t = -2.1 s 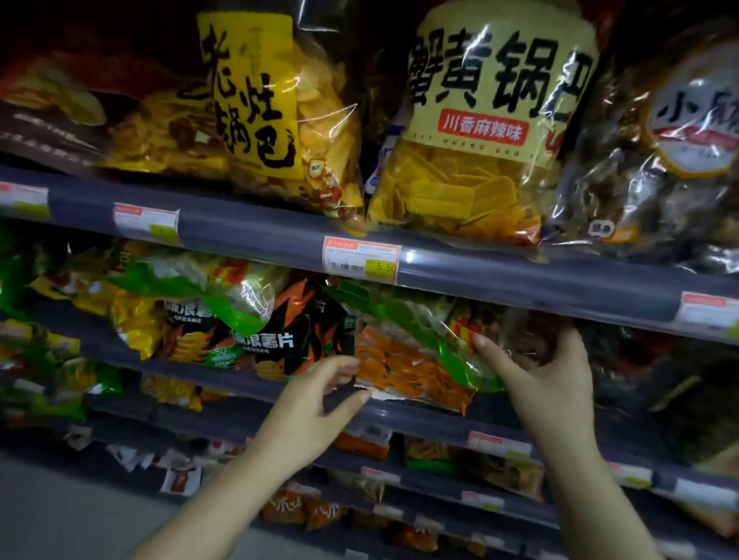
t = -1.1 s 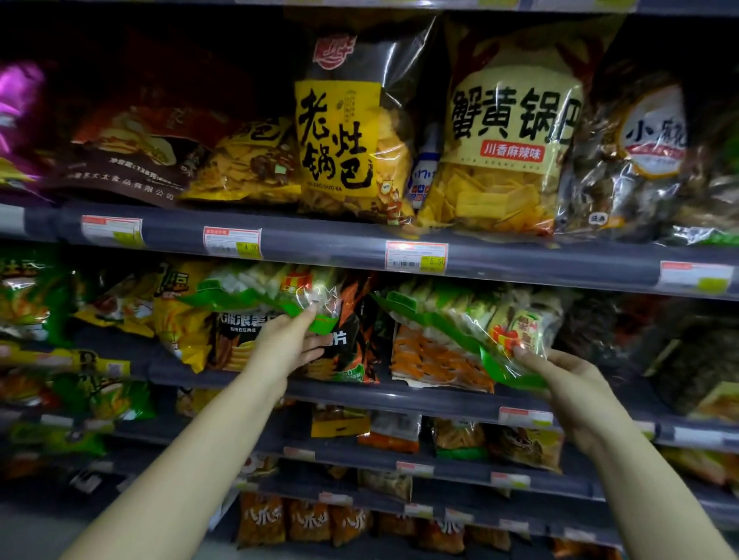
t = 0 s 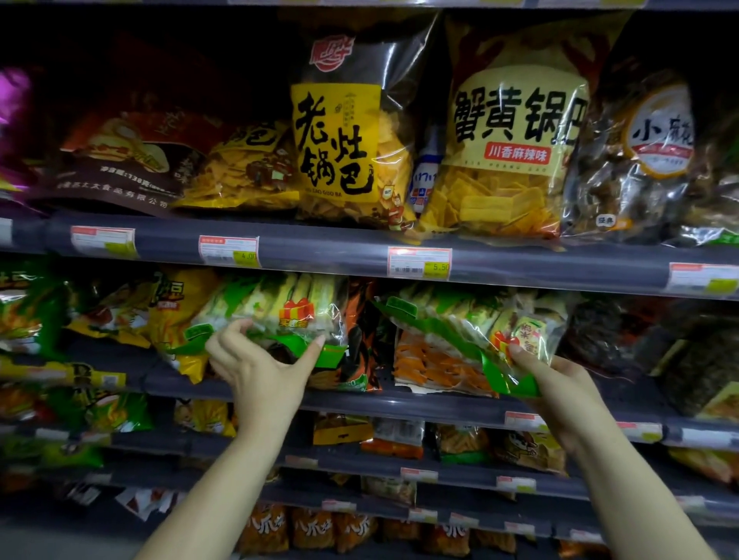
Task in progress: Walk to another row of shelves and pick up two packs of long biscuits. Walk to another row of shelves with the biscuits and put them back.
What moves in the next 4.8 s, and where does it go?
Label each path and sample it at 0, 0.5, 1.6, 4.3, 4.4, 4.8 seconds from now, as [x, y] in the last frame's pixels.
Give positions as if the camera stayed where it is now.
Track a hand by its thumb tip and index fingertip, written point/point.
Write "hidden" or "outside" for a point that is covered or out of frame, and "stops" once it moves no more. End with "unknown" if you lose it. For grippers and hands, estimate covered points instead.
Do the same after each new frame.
green pack of long rice biscuits: [268, 313] [285, 317] [312, 338] hidden hidden outside
green pack of long rice biscuits: [479, 329] [479, 331] [475, 350] hidden hidden hidden
left hand: [323, 344]/[257, 327] [251, 308]/[209, 292] [255, 328]/[236, 316] unknown
right hand: [508, 347]/[503, 352] [505, 346]/[504, 353] [505, 363]/[499, 367] unknown

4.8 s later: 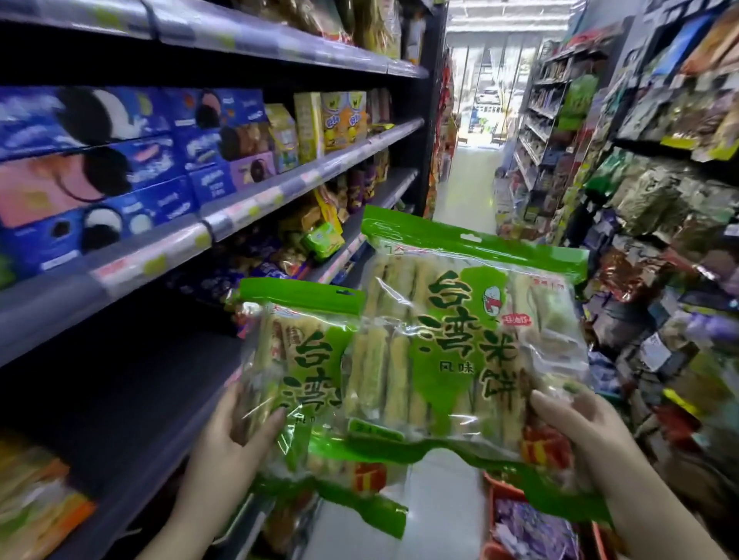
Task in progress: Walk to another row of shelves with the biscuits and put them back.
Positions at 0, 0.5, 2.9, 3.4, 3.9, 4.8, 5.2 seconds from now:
green pack of long rice biscuits: [320, 393] [424, 285] hidden hidden hidden hidden outside
green pack of long rice biscuits: [468, 352] [525, 264] hidden hidden hidden hidden outside
left hand: [282, 420]/[263, 375] [401, 294]/[378, 271] unknown
right hand: [531, 410]/[518, 385] [571, 288]/[563, 288] unknown

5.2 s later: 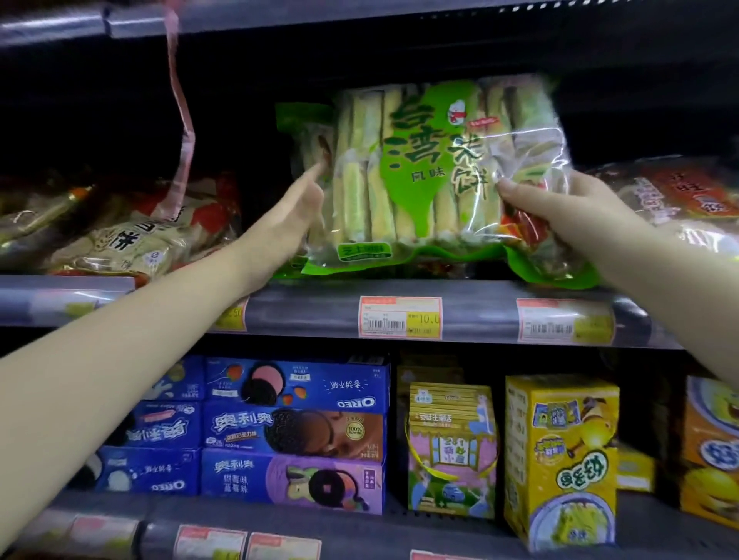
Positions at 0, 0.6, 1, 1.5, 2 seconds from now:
green pack of long rice biscuits: [445, 173] [408, 179] [414, 178] [425, 189] [421, 202]
left hand: [323, 183]/[327, 162] [349, 226]/[306, 143] [347, 221]/[320, 145] [356, 251]/[341, 175] [364, 256]/[345, 177]
right hand: [497, 182]/[515, 188] [462, 216]/[456, 193] [461, 217]/[526, 133] [460, 251]/[520, 147] [447, 258]/[511, 173]

